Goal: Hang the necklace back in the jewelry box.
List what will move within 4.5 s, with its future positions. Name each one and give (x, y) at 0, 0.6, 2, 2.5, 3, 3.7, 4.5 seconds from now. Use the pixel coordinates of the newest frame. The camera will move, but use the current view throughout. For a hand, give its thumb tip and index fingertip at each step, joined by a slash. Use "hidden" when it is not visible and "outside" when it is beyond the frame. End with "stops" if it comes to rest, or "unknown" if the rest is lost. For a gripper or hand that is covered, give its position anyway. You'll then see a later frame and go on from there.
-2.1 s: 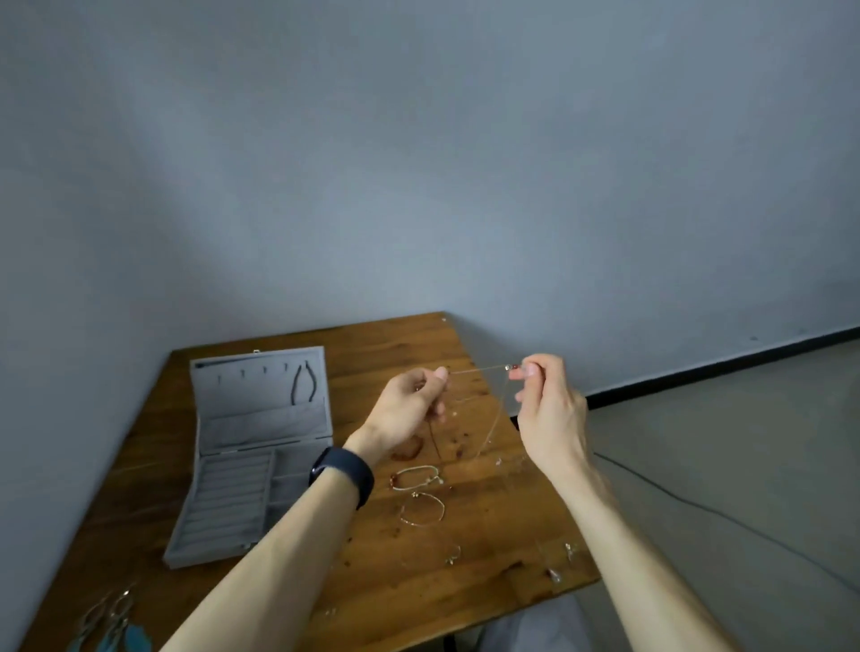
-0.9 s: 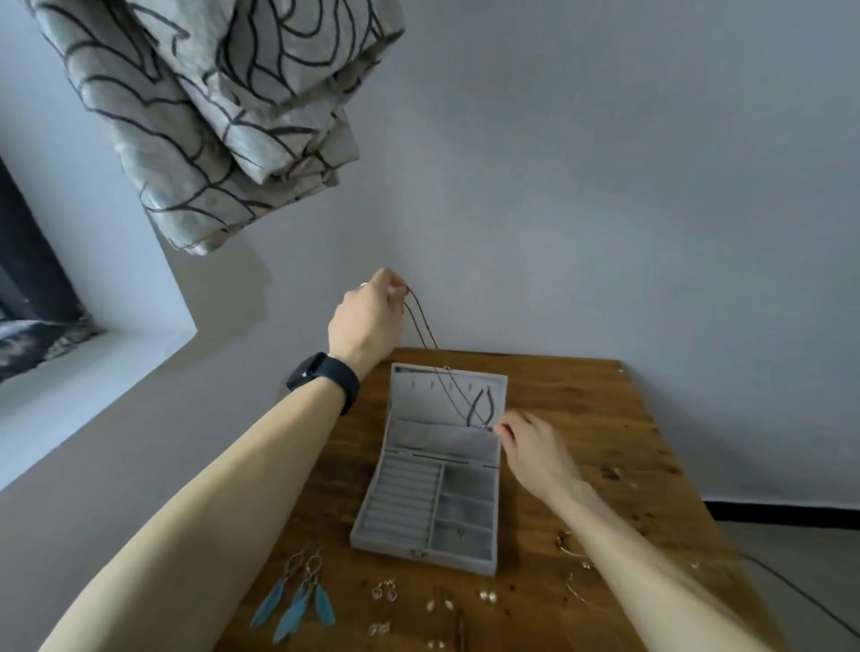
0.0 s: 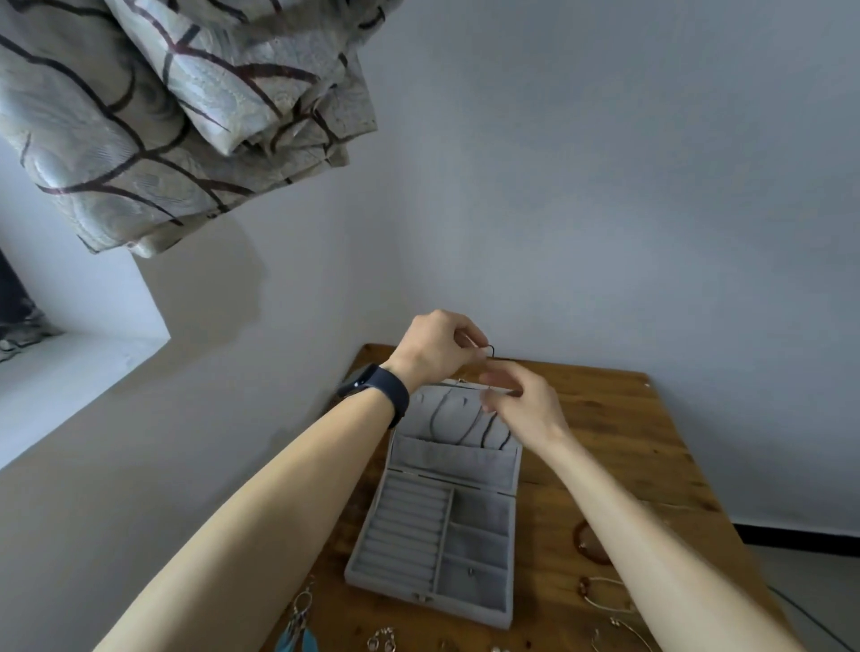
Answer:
dark cord necklace: (460, 410) (458, 423) (459, 420) (469, 420) (458, 432) (475, 426) (467, 432)
left hand: (483, 349)/(481, 343) (480, 398)/(474, 405) (470, 367)/(472, 369) (478, 380)/(466, 392) (467, 393)/(467, 391) (472, 389)/(467, 381) (477, 393)/(469, 375)
right hand: (481, 388)/(476, 368) (486, 410)/(505, 370) (478, 412)/(472, 435) (482, 393)/(475, 397) (497, 407)/(494, 410) (503, 400)/(507, 408) (481, 407)/(495, 409)

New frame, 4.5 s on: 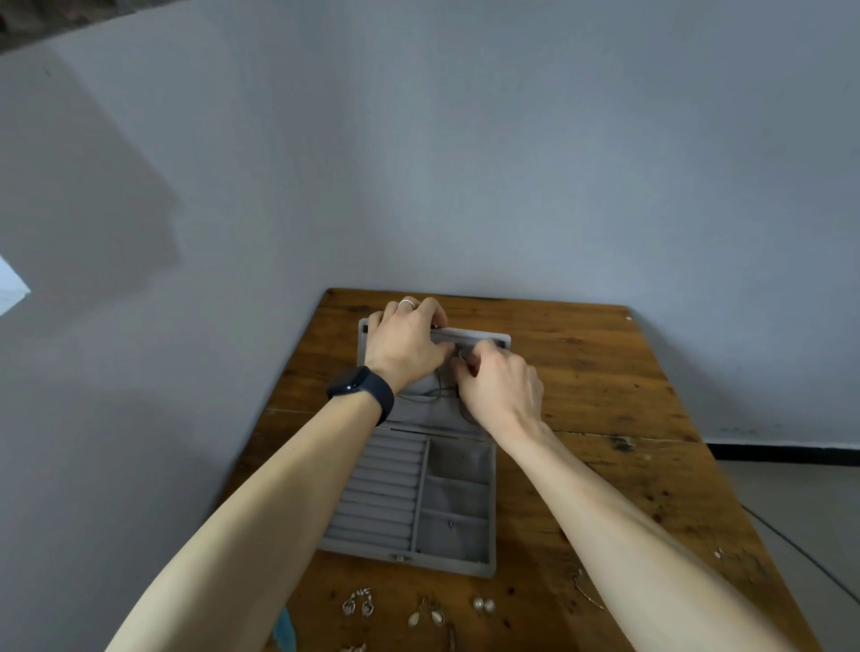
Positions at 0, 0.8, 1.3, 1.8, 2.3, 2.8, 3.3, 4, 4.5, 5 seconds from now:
left hand: (451, 338)/(442, 319) (449, 344)/(441, 319) (419, 387)/(423, 373) (423, 414)/(418, 400) (429, 400)/(422, 395) (420, 404)/(418, 396) (434, 401)/(413, 406) (438, 406)/(431, 400) (446, 403)/(443, 391) (630, 618)/(626, 578)
right hand: (457, 354)/(472, 354) (460, 368)/(464, 370) (471, 409)/(482, 401) (473, 405)/(482, 403) (445, 383)/(453, 380) (439, 400)/(439, 404) (468, 417)/(468, 392) (481, 415)/(478, 401) (508, 443)/(507, 417) outside

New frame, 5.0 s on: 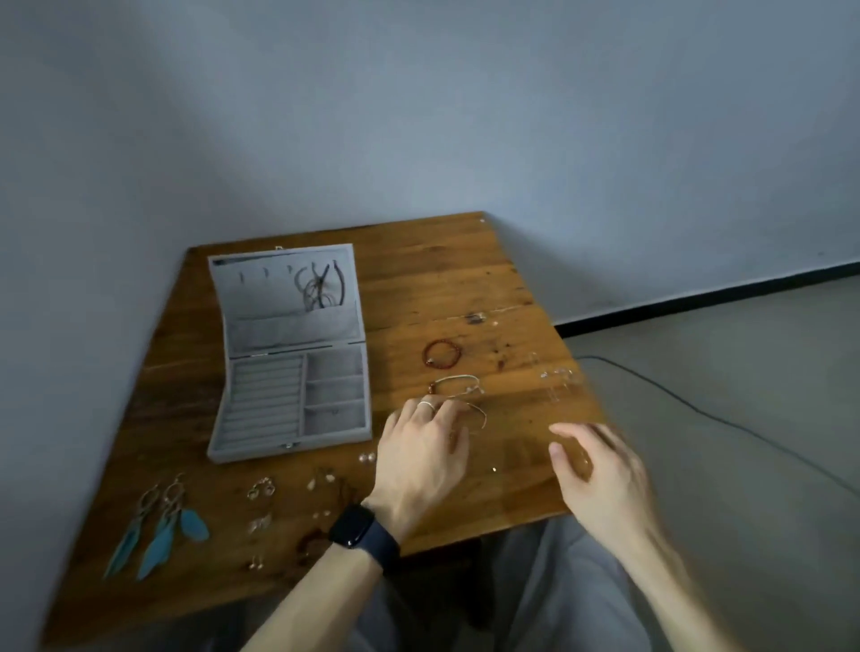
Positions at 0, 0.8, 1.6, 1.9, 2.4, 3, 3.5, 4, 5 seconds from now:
thin silver chain necklace: (554, 393) (567, 423) (485, 360) (451, 343) (430, 362) (453, 399) (465, 419) (466, 430) (436, 378)
left hand: (463, 424)/(464, 401) (511, 494)/(488, 438) (488, 377)/(495, 372) (444, 359)/(450, 352) (426, 396)/(441, 386) (434, 485)/(445, 463) (441, 522)/(457, 488) (441, 529)/(458, 490) (363, 455)/(380, 420)
right hand: (556, 451)/(555, 434) (590, 486)/(592, 488) (493, 354)/(489, 365) (464, 327)/(458, 344) (438, 330)/(434, 349) (471, 335)/(464, 350) (484, 341)/(478, 355) (490, 348)/(485, 359) (502, 316)/(491, 328)

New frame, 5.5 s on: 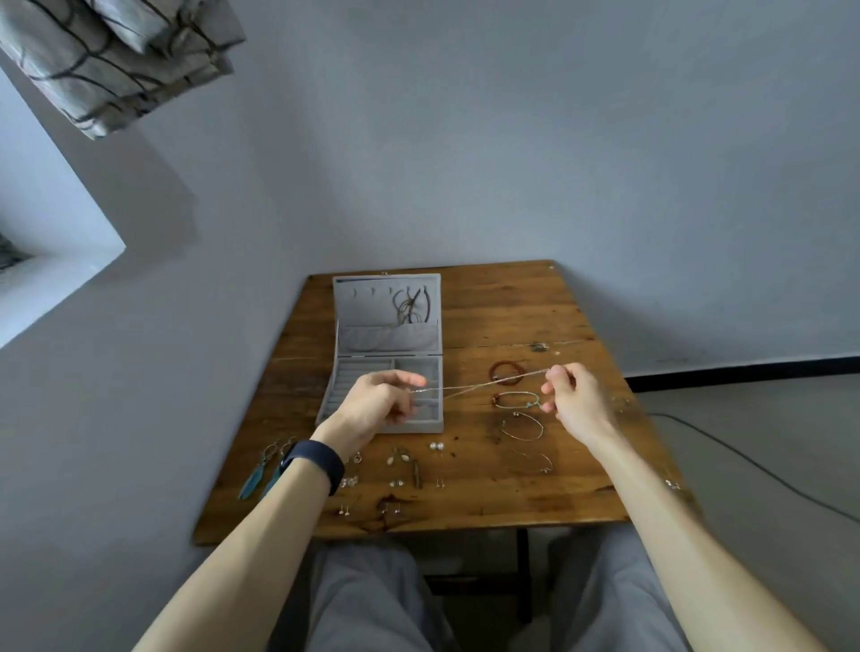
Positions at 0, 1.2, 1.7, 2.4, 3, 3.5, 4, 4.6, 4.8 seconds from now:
thin silver chain necklace: (481, 384) (386, 256) (385, 273) (390, 290) (387, 288) (387, 306) stops
left hand: (402, 414)/(424, 389) (369, 215)/(366, 202) (372, 249)/(373, 237) (380, 281)/(381, 277) (380, 277)/(377, 271) (379, 287)/(376, 271) (380, 297)/(374, 269) stops
right hand: (556, 367)/(547, 376) (400, 313)/(400, 321) (397, 299)/(394, 296) (395, 283)/(397, 286) (394, 276)/(400, 286) (390, 301)/(396, 307) (400, 329)/(392, 318) (406, 316)/(395, 307) (399, 316)/(389, 299)

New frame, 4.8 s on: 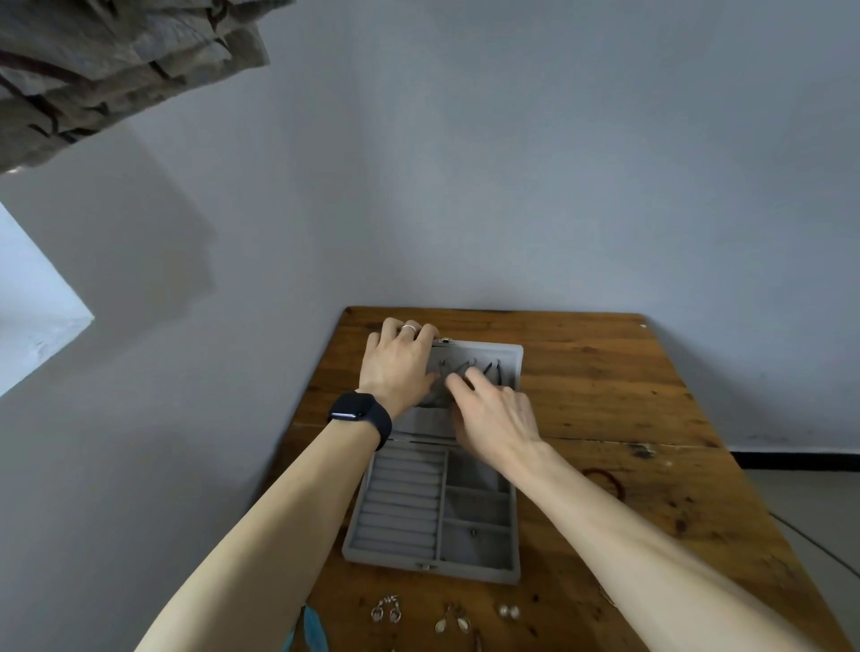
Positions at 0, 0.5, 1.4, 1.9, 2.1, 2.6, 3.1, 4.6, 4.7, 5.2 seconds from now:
silver pendant necklace: hidden hidden outside outside outside outside outside (610, 499) (585, 493) (465, 445)
left hand: (439, 366)/(433, 328) (434, 368)/(430, 328) (486, 391)/(490, 349) outside/(707, 599) outside outside outside (570, 511)/(546, 546) (507, 471)/(499, 508) (402, 417)/(411, 416)
right hand: (465, 403)/(452, 375) (473, 433)/(464, 409) (588, 477)/(581, 446) outside outside outside outside (664, 527)/(655, 522) (651, 520)/(643, 510) (530, 480)/(519, 478)

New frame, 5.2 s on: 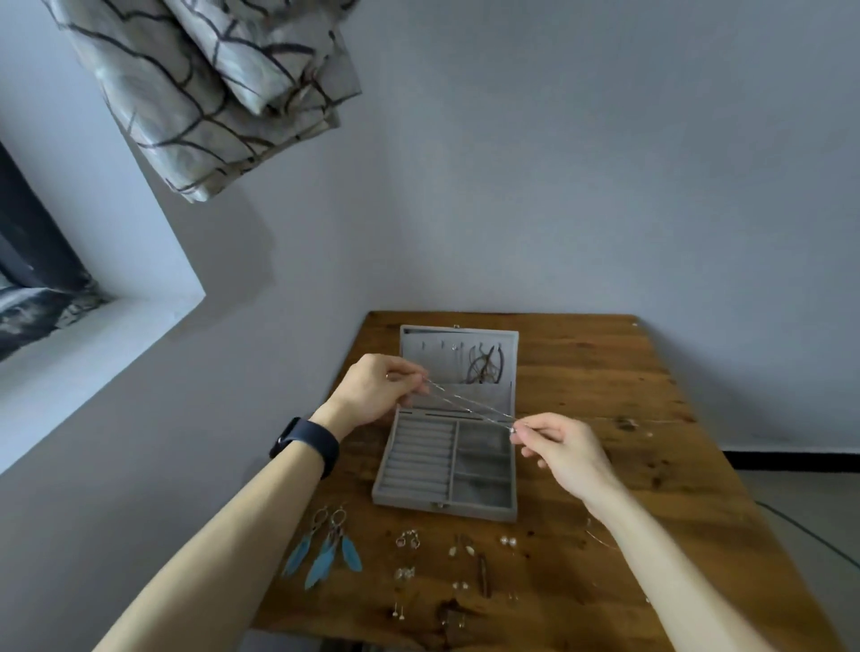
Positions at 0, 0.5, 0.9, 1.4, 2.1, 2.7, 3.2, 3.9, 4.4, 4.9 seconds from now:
silver pendant necklace: (470, 405) (441, 358) (433, 346) (446, 346) (441, 348) (439, 344) (440, 349) (444, 377) (438, 403) (442, 347)
left hand: (420, 377)/(427, 377) (418, 305)/(419, 312) (427, 293)/(427, 296) (443, 335)/(442, 336) (436, 337)/(434, 337) (432, 333)/(426, 336) (433, 343)/(431, 345) (435, 374)/(429, 375) (421, 398)/(415, 401) (428, 342)/(424, 343)
right hand: (521, 427)/(513, 427) (465, 388)/(463, 389) (444, 370)/(442, 370) (443, 343)/(443, 337) (446, 348)/(444, 349) (452, 335)/(455, 339) (451, 344)/(454, 344) (458, 382)/(459, 380) (454, 404)/(455, 402) (459, 353)/(458, 352)

